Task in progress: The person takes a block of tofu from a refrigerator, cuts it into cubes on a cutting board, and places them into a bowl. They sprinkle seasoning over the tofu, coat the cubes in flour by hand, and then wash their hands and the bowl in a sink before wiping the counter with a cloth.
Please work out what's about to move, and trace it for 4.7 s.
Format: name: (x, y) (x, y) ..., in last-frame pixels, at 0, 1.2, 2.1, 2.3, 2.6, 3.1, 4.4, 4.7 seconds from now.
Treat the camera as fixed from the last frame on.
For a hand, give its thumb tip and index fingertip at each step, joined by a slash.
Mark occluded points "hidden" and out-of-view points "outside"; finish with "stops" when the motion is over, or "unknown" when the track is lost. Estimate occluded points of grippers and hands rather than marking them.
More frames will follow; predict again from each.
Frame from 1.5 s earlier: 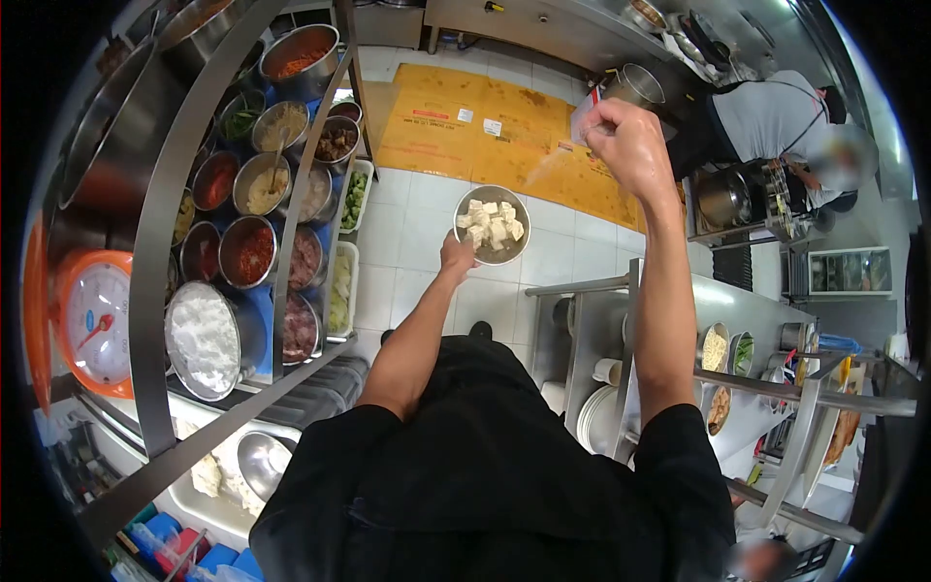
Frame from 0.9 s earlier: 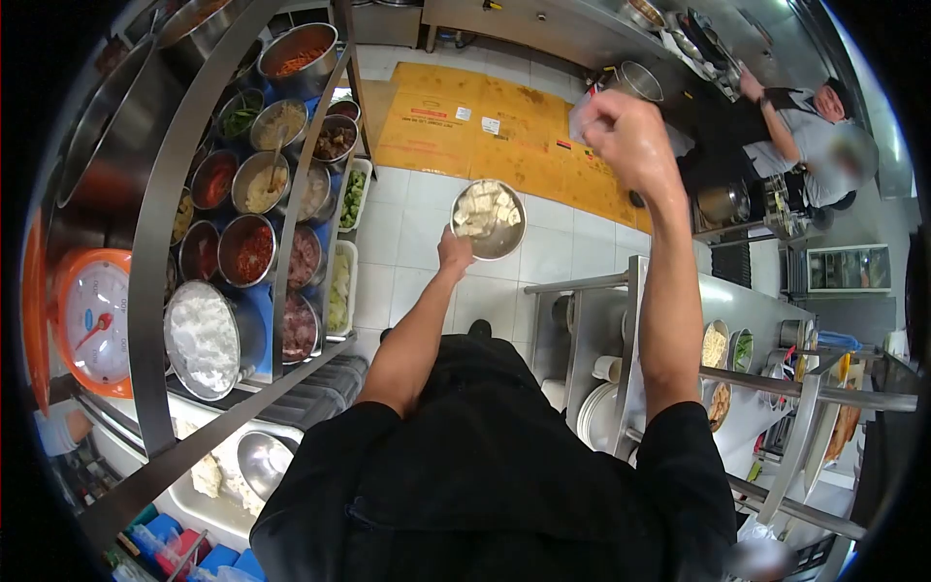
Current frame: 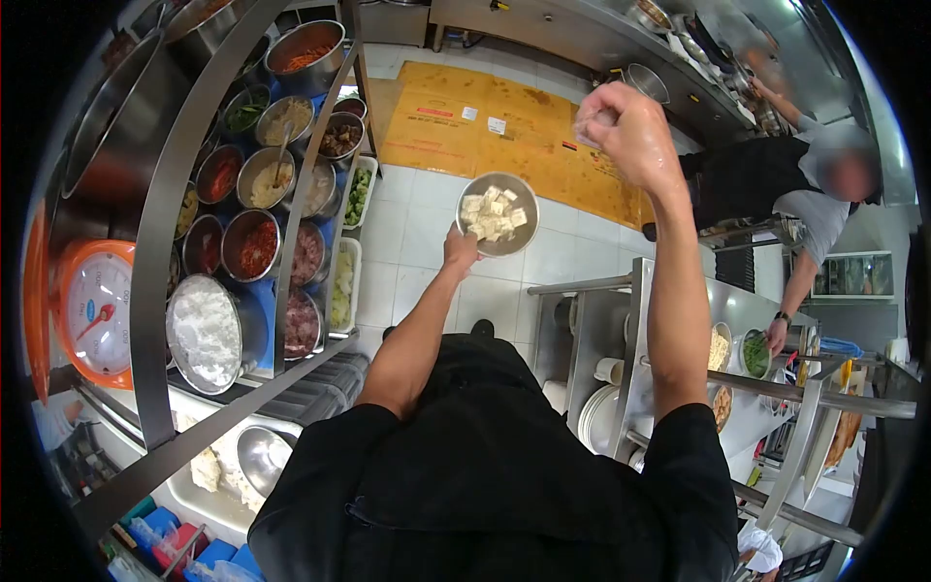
stainless steel mixing bowl: (496, 214) (495, 211) (481, 218) (482, 222) (463, 217) (371, 251) (366, 255) (380, 236)
tofu cubes: (492, 214) (494, 204) (476, 218) (476, 222) (458, 219) (363, 254) (356, 258) (371, 240)
left hand: (473, 233)/(472, 221) (471, 235)/(469, 223) (463, 240)/(461, 229) (466, 239)/(464, 226) (447, 245)/(447, 234) (353, 280)/(360, 277) (345, 282)/(352, 280) (359, 264)/(366, 261)
right hand: (594, 122)/(596, 114) (620, 110)/(635, 108) (654, 93)/(669, 103) (511, 205)/(504, 191) (479, 194)/(473, 176) unknown

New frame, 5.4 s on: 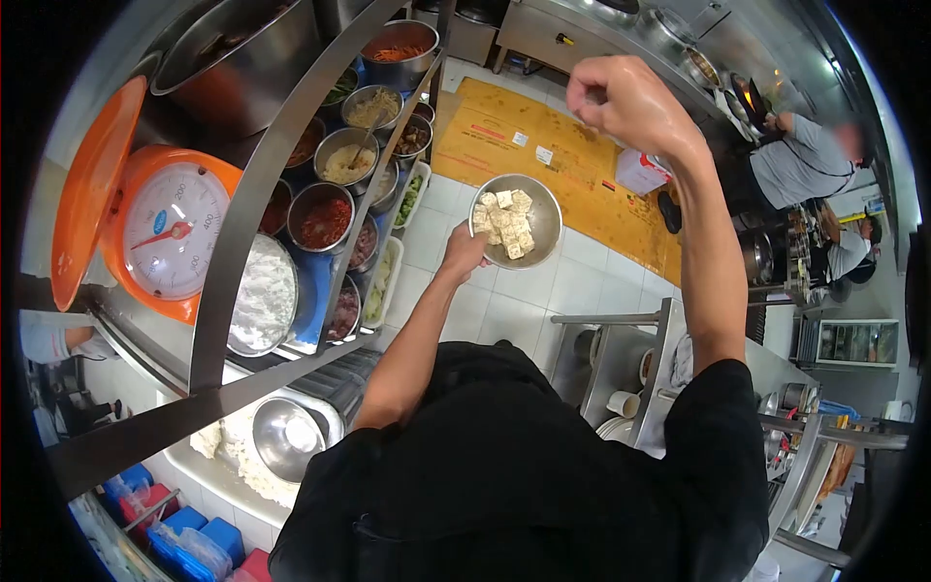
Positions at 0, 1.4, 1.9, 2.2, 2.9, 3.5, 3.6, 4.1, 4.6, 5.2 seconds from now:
stainless steel mixing bowl: (515, 221) (508, 231) (506, 240) (513, 228) (505, 227) (502, 238) (500, 240) (501, 224) (501, 226) (435, 257)
tofu cubes: (505, 221) (503, 232) (499, 237) (504, 222) (502, 226) (501, 233) (496, 237) (497, 225) (491, 230) (435, 259)
left hand: (487, 236)/(494, 230) (486, 246)/(486, 239) (483, 255)/(485, 247) (485, 246)/(487, 234) (484, 248)/(485, 236) (479, 249)/(478, 241) (479, 252)/(479, 246) (480, 240)/(481, 233) (480, 256)/(481, 247) (439, 298)/(437, 287)
right hand: (587, 114)/(586, 106) (610, 158)/(612, 154) (607, 166)/(604, 159) (617, 147)/(616, 144) (609, 139)/(610, 134) (629, 134)/(639, 128) (624, 141)/(629, 132) (667, 108)/(673, 124) (510, 232)/(502, 218) (472, 248)/(454, 246)

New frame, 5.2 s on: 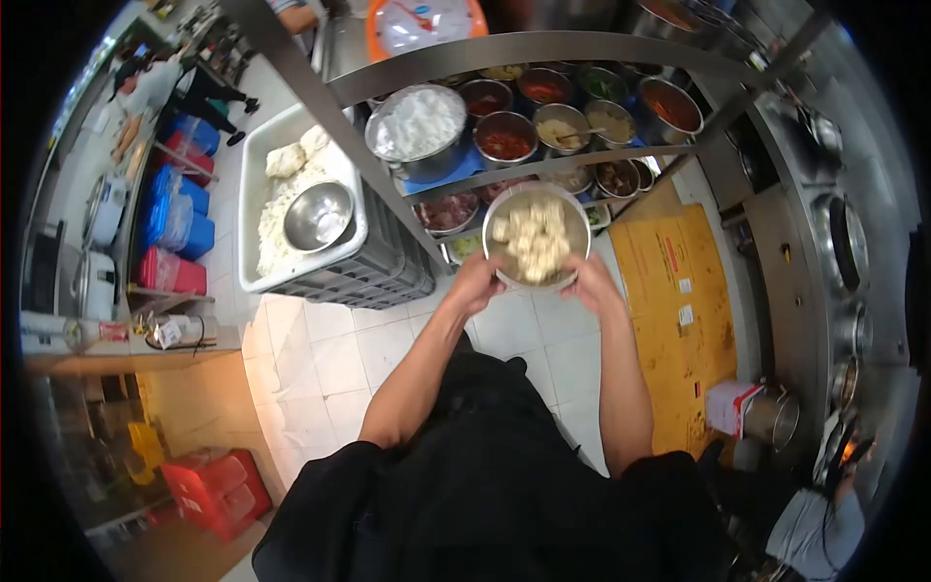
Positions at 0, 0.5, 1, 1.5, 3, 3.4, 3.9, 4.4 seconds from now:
stainless steel mixing bowl: (535, 236) (425, 104) (411, 109) (474, 143) (431, 273) (429, 290) (436, 287) (440, 294)
tofu cubes: (534, 239) (418, 105) (400, 131) (400, 130) (419, 135) stops
left hand: (505, 260)/(513, 254) (421, 265)/(427, 252) (417, 283)/(418, 268) (452, 281)/(450, 271) (412, 296)/(411, 292) (414, 315)/(411, 310) (421, 311)/(419, 306) (425, 317)/(419, 311)
right hand: (562, 260)/(554, 249) (450, 77)/(452, 72) (436, 78)/(437, 72) (513, 164)/(501, 146) (392, 135)/(387, 111) (396, 120)/(392, 94) (396, 134)/(390, 105) (403, 132)/(392, 103)

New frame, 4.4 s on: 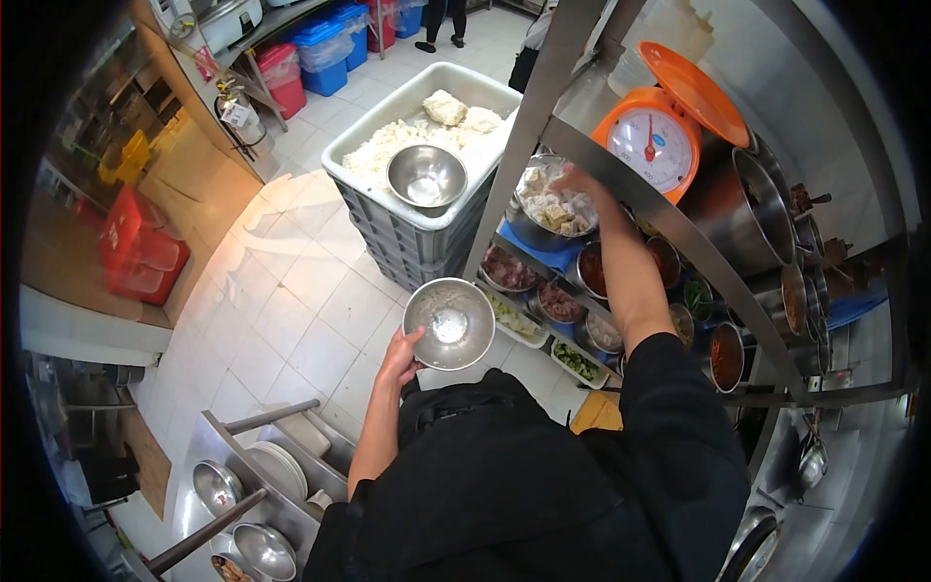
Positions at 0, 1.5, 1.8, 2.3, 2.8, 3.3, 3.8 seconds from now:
stainless steel mixing bowl: (448, 323) (499, 305) (525, 277) (515, 268) (507, 279) (503, 283) (501, 287)
left hand: (422, 328)/(421, 317) (472, 305)/(473, 295) (501, 281)/(498, 266) (492, 289)/(492, 260) (479, 303)/(479, 265) (477, 306)/(475, 269) (476, 309)/(474, 278)
right hand: (545, 191)/(560, 162) (546, 187)/(544, 162) (566, 181)/(568, 159) (523, 268)/(510, 246) (546, 212)/(557, 186) (567, 187)/(578, 153) (547, 191)/(560, 162)

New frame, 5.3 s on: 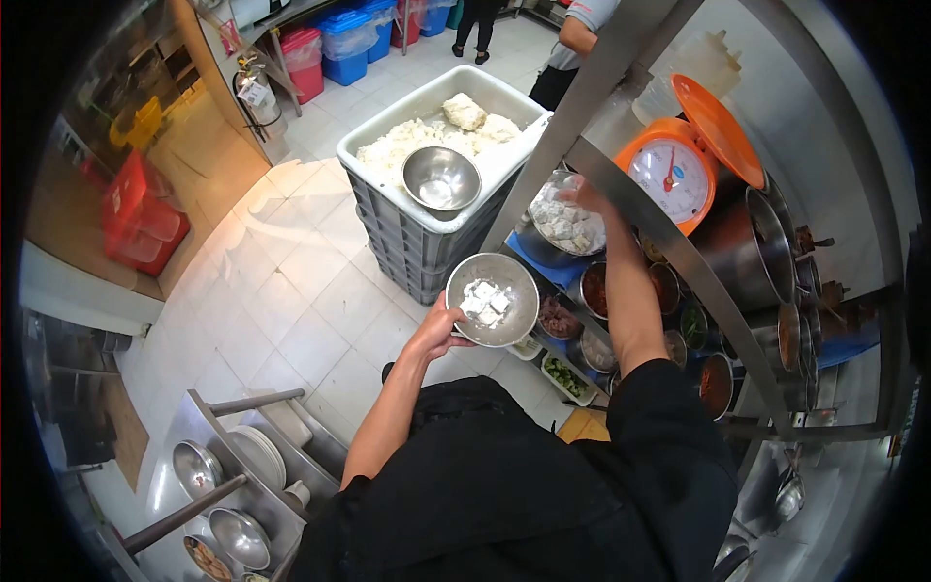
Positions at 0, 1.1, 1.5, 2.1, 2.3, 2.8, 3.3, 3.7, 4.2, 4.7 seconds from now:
stainless steel mixing bowl: (492, 300) (533, 284) (537, 286) (537, 281) (535, 281) (519, 287) (503, 283) (504, 290) (506, 296) (516, 292)
tofu cubes: (564, 223) (567, 223) (556, 222) (567, 220) (534, 273) (512, 293) (495, 290) (497, 296) (498, 301) (507, 298)
left hand: (468, 319)/(465, 288) (505, 300)/(506, 267) (508, 301)/(510, 267) (508, 297)/(509, 263) (507, 294)/(510, 263) (491, 307)/(492, 272) (477, 306)/(477, 274) (480, 309)/(479, 280) (481, 315)/(481, 286) (488, 313)/(490, 277)
right hand: (563, 201)/(574, 178) (569, 202)/(575, 182) (544, 212)/(552, 183) (571, 199)/(576, 175) (534, 269)/(522, 243) (558, 242)/(556, 209) (574, 221)/(578, 193) (569, 210)/(576, 180) (551, 204)/(567, 173) (541, 233)/(540, 207)

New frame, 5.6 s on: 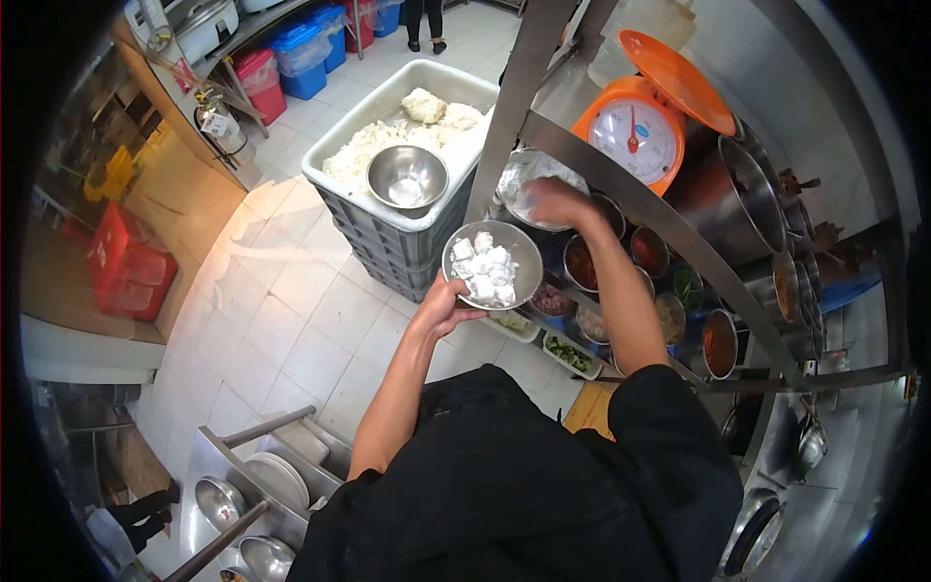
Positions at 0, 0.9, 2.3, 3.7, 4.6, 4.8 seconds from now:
stainless steel mixing bowl: (492, 265) (492, 273) (484, 275) (484, 279) (505, 278) (500, 279)
tofu cubes: (484, 268) (482, 275) (478, 278) (478, 280) (499, 280) (496, 281)
left hand: (468, 292)/(464, 260) (468, 300)/(462, 260) (462, 305)/(454, 267) (461, 307)/(454, 276) (480, 308)/(475, 264) (482, 312)/(471, 268)
right hand: (534, 218)/(522, 196) (513, 197)/(520, 168) (512, 190)/(507, 183) (537, 190)/(533, 185) (550, 185)/(542, 177) (554, 191)/(544, 183)

